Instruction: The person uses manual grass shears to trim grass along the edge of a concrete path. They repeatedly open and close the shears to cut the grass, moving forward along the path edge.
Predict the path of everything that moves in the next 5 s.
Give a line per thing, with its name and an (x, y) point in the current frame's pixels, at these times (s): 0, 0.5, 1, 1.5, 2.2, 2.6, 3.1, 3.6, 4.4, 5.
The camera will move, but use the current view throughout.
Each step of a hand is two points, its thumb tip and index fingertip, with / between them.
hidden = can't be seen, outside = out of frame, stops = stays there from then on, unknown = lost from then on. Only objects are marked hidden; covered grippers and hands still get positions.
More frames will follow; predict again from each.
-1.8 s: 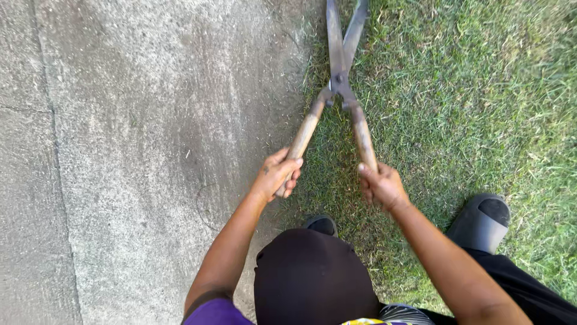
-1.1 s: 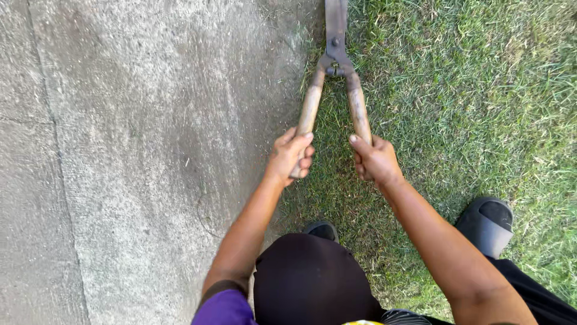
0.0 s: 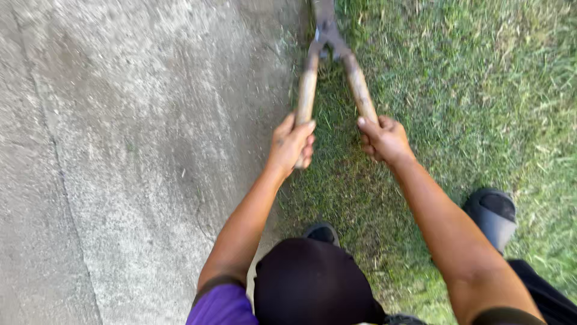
wooden-handled grass shears: (327, 32) (388, 101) (326, 98) (337, 87) (340, 33) (357, 86) (336, 124) (345, 127) (349, 94) (347, 108)
left hand: (311, 128)/(308, 125) (325, 191)/(326, 167) (292, 182)/(292, 172) (304, 172)/(305, 162) (318, 118)/(317, 113) (315, 187)/(313, 164) (291, 205)/(289, 182) (309, 213)/(311, 197) (314, 177)/(315, 170) (303, 186)/(305, 172)
right hand: (359, 121)/(363, 129) (386, 185)/(385, 192) (357, 175)/(356, 185) (366, 166)/(363, 177) (371, 116)/(371, 129) (331, 188)/(336, 195) (349, 207)/(354, 209) (355, 210)/(357, 215) (355, 176)/(359, 186) (365, 189)/(370, 194)

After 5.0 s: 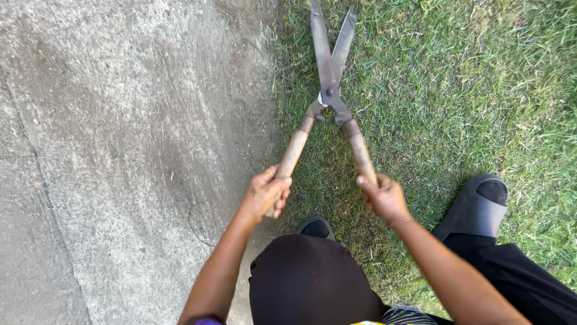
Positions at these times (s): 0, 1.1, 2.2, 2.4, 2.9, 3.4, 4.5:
wooden-handled grass shears: (331, 97) (320, 87) (354, 112) (367, 104) (358, 51) (372, 41) (380, 14)
left hand: (292, 178)/(293, 164) (286, 179)/(286, 164) (315, 195)/(316, 179) (333, 193)/(335, 182) (339, 144)/(338, 145) (341, 125)/(342, 124) (345, 105)/(346, 103)
right hand: (354, 177)/(360, 182) (358, 171)/(360, 176) (368, 192)/(372, 200) (360, 196)/(363, 205) (368, 146)/(369, 161) (376, 131)/(377, 147) (392, 115)/(389, 128)

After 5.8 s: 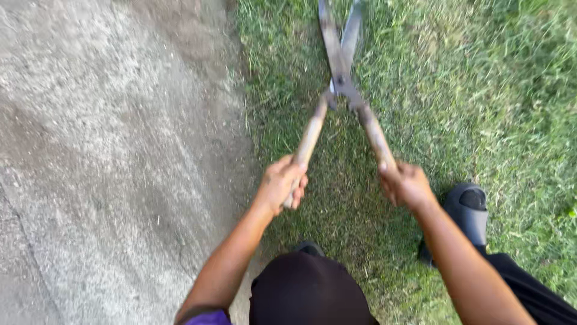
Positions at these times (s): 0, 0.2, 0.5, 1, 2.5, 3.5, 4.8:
wooden-handled grass shears: (343, 86) (350, 35) (346, 72) (409, 97) (319, 78) (376, 84) (297, 78)
left hand: (306, 160)/(309, 158) (330, 119)/(333, 117) (319, 159)/(323, 150) (353, 171)/(353, 162) (302, 158)/(306, 151) (329, 175)/(329, 154) (277, 159)/(281, 150)
right hand: (380, 164)/(382, 170) (364, 123)/(363, 136) (376, 159)/(378, 167) (389, 182)/(386, 192) (357, 154)/(361, 165) (384, 172)/(386, 183) (351, 143)/(354, 151)

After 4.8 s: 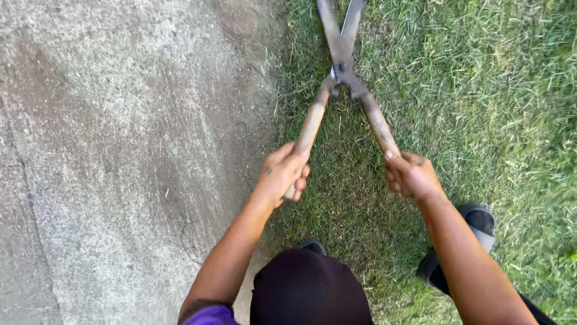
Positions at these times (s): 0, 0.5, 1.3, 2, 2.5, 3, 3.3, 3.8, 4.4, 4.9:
wooden-handled grass shears: (343, 73) (333, 84) (326, 45) (323, 48) (315, 13) outside (328, 25) (351, 9) (325, 75) (350, 54)
left hand: (308, 152)/(312, 143) (290, 175)/(294, 161) (314, 134)/(316, 128) (303, 140)/(305, 126) (305, 108)/(308, 104) (288, 76)/(291, 72) (309, 118)/(309, 107) (331, 93)/(329, 91) (289, 157)/(291, 143) (322, 147)/(324, 140)
right hand: (382, 148)/(382, 157) (374, 171)/(380, 171) (340, 138)/(341, 149) (346, 141)/(350, 151) (333, 113)/(337, 128) (353, 77)/(360, 90) (341, 118)/(346, 130) (367, 103)/(364, 119) (372, 156)/(372, 166) (363, 145)/(361, 159)

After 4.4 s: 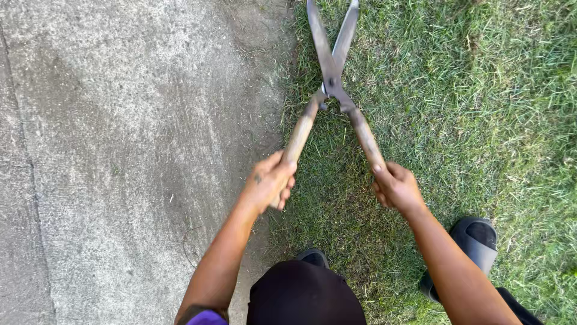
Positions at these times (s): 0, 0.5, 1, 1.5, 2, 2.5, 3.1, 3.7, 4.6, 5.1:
wooden-handled grass shears: (333, 88) (358, 69) (348, 34) (346, 4) (377, 45) (378, 83) (364, 75) (386, 85) (508, 28) (439, 37)
left hand: (296, 166)/(298, 153) (329, 157)/(330, 150) (333, 118)/(333, 110) (334, 65)/(334, 67) (367, 124)/(351, 112) (327, 166)/(328, 149) (328, 143)/(329, 136) (353, 182)/(345, 157) (460, 136)/(446, 112) (417, 138)/(407, 143)
right hand: (377, 167)/(376, 177) (369, 156)/(365, 170) (359, 125)/(355, 139) (362, 78)/(359, 95) (380, 131)/(372, 142) (392, 176)/(385, 182) (389, 155)/(385, 172) (354, 183)/(364, 187) (453, 133)/(454, 151) (507, 102)/(496, 134)

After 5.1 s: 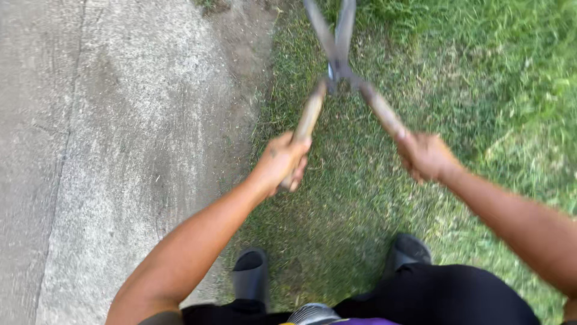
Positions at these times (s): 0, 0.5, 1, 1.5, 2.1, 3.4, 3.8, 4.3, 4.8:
wooden-handled grass shears: (340, 70) (354, 66) (356, 70) (352, 66) (354, 63) (387, 65) (372, 76) (366, 45) (368, 21)
left hand: (312, 141)/(310, 145) (357, 132)/(353, 134) (344, 136)/(341, 135) (340, 145)/(336, 136) (341, 133)/(338, 128) (376, 147)/(372, 141) (369, 148)/(366, 147) (365, 119)/(360, 115) (350, 93)/(346, 95)
right hand: (397, 128)/(402, 156) (394, 127)/(393, 134) (399, 128)/(405, 143) (403, 129)/(408, 137) (403, 118)/(406, 124) (413, 142)/(414, 153) (402, 143)/(401, 156) (399, 117)/(399, 129) (400, 89)/(400, 100)

